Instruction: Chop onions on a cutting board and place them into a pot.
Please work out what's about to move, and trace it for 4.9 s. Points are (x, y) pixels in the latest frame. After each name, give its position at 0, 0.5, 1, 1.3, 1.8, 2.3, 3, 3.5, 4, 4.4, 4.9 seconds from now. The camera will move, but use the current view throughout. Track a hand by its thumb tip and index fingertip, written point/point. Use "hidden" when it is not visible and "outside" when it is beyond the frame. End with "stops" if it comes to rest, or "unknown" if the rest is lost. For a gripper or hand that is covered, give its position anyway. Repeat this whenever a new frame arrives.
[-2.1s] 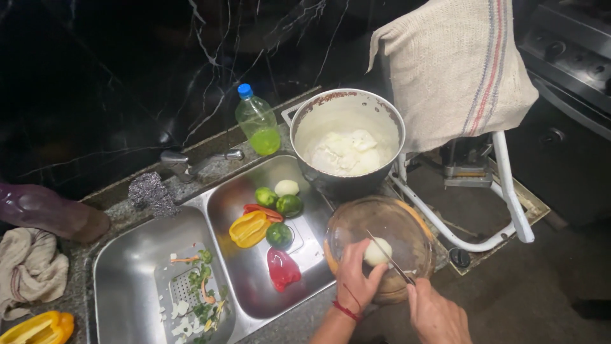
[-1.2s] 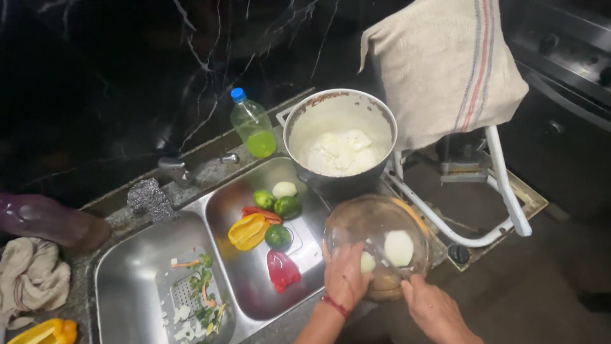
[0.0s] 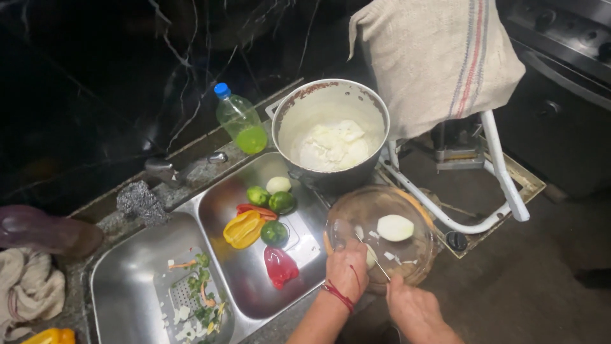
right hand: (390, 292)/(402, 293) (386, 291)/(396, 289) (385, 290)/(395, 288) (408, 305)/(422, 306) (390, 296)/(401, 296) (397, 302)/(408, 302) (388, 299)/(398, 297) (394, 301)/(404, 300) (399, 305)/(411, 304) (389, 293)/(396, 292) (397, 306)/(406, 307)

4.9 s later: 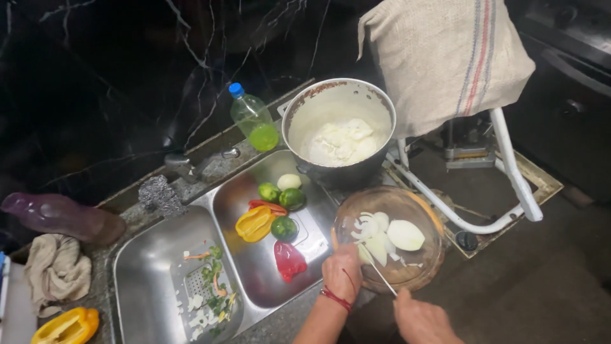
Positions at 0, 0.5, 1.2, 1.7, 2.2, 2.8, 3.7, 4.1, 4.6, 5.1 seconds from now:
kitchen knife: (381, 275) (370, 267) (371, 271) (433, 272) (376, 279) (401, 270) (399, 277) (388, 264) (385, 265) (381, 263)
peeled white onion: (367, 252) (365, 250) (366, 248) (375, 241) (385, 233) stops
white onion half: (406, 235) (406, 235) (406, 235) (412, 236) (345, 210) (365, 256) (372, 254) stops
left hand: (354, 258)/(352, 256) (351, 256)/(351, 256) (348, 259)/(351, 254) (398, 246)/(401, 224) (344, 210)/(350, 202) (369, 269)/(361, 242) (370, 257)/(369, 250) (370, 262)/(367, 250) (370, 258)/(367, 252) (367, 257)/(367, 248)
right hand: (397, 306)/(406, 308) (386, 289)/(390, 291) (385, 299)/(393, 295) (451, 312)/(465, 313) (390, 300)/(403, 298) (410, 288)/(421, 290) (410, 302)/(424, 302) (396, 288)/(408, 289) (395, 290)/(404, 293) (391, 287)/(401, 289)

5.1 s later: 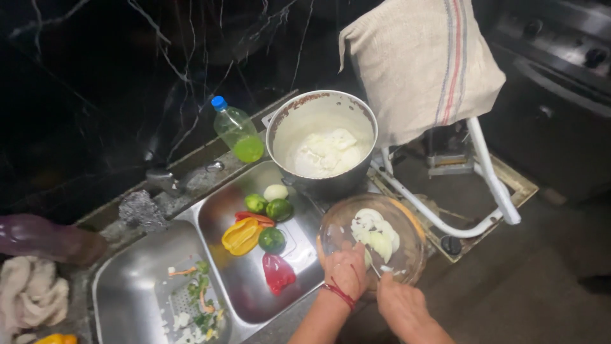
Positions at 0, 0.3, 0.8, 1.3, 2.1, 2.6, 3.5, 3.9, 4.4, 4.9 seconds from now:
kitchen knife: (373, 269) (387, 278) (387, 281) (388, 291) (359, 259) (360, 263) (377, 281) (371, 284) stops
left hand: (360, 262)/(359, 253) (362, 260)/(359, 250) (358, 260)/(357, 253) (359, 263)/(356, 253) (357, 264)/(353, 254) (356, 260)/(350, 254) (348, 265)/(349, 258) stops
right hand: (384, 291)/(394, 293) (397, 307)/(410, 310) (397, 309)/(409, 311) (397, 317)/(411, 319) (375, 293)/(383, 293) (376, 292)/(381, 292) (387, 314)/(399, 315) (384, 312)/(394, 311) (383, 313)/(393, 310) (377, 303)/(389, 302)

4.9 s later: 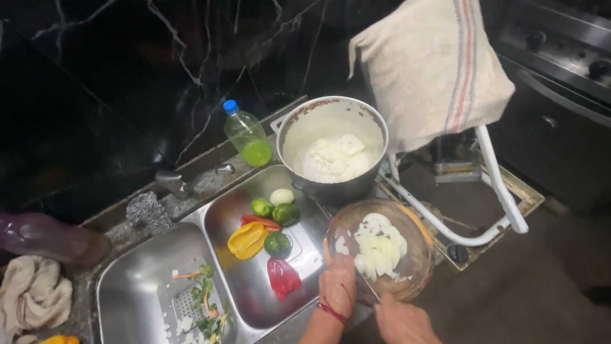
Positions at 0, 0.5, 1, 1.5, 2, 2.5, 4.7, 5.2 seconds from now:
kitchen knife: (369, 287) (371, 277) (383, 296) (448, 256) (482, 204) (321, 167) hidden hidden
round wooden cutting board: (379, 251) (379, 251) (379, 251) (377, 255) (350, 235) (288, 116) (385, 248) (385, 248)
peeled white onion: (380, 245) (380, 245) (380, 245) (375, 250) (345, 228) (306, 118) hidden hidden
left hand: (347, 267)/(348, 262) (354, 268)/(354, 267) (353, 268)/(354, 261) (330, 240)/(331, 244) (268, 232)/(281, 221) (257, 133)/(241, 125) (265, 222)/(265, 210) (288, 191)/(274, 188)
right hand: (378, 307)/(389, 306) (384, 309)/(397, 311) (397, 322)/(411, 320) (438, 278)/(431, 284) (487, 253)/(481, 226) (336, 195)/(330, 169) unknown

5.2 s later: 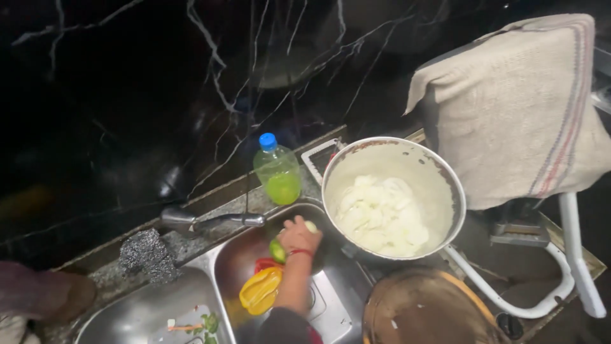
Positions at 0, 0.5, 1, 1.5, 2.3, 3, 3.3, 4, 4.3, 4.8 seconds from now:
kitchen knife: hidden outside outside outside (464, 336) (529, 333) outside outside outside outside
peeled white onion: (309, 227) (417, 336) outside outside outside (487, 328) (429, 340) outside stops
white onion half: hidden hidden hidden hidden (429, 321) (406, 296) stops
left hand: (316, 230)/(300, 224) outside/(408, 312) outside outside outside/(436, 313) outside/(489, 323) outside/(420, 320) outside outside outside

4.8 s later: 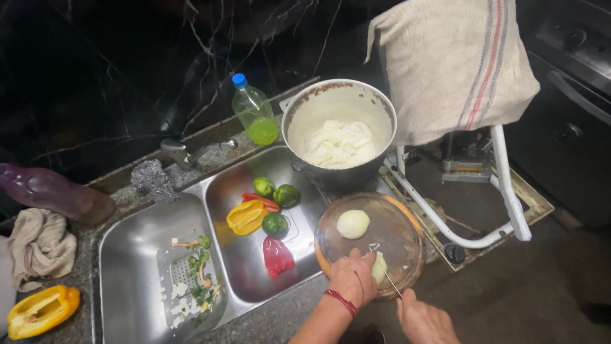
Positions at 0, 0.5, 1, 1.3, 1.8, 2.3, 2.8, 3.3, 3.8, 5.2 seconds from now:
kitchen knife: (390, 281) (386, 276) (382, 272) (385, 277) (378, 275) (373, 272) (370, 276) (377, 273) (380, 272) (389, 271)
peeled white onion: (376, 268) (376, 266) (374, 265) (375, 267) (373, 265) (375, 266) (374, 264) (372, 258) stops
left hand: (367, 276)/(371, 257) (364, 273)/(363, 261) (365, 276)/(360, 263) (362, 273)/(358, 263) (363, 278)/(356, 268) (362, 275)/(355, 266) (359, 274)/(354, 267) (352, 264)/(354, 252) (351, 261)/(359, 248) (354, 256)/(351, 256)
right hand: (400, 305)/(413, 308) (399, 304)/(410, 304) (396, 301)/(407, 301) (395, 303)/(407, 304) (395, 305)/(407, 305) (389, 301)/(399, 301) (381, 304)/(390, 304) (388, 298)/(398, 294) (393, 293)/(400, 291) (405, 304)/(419, 310)

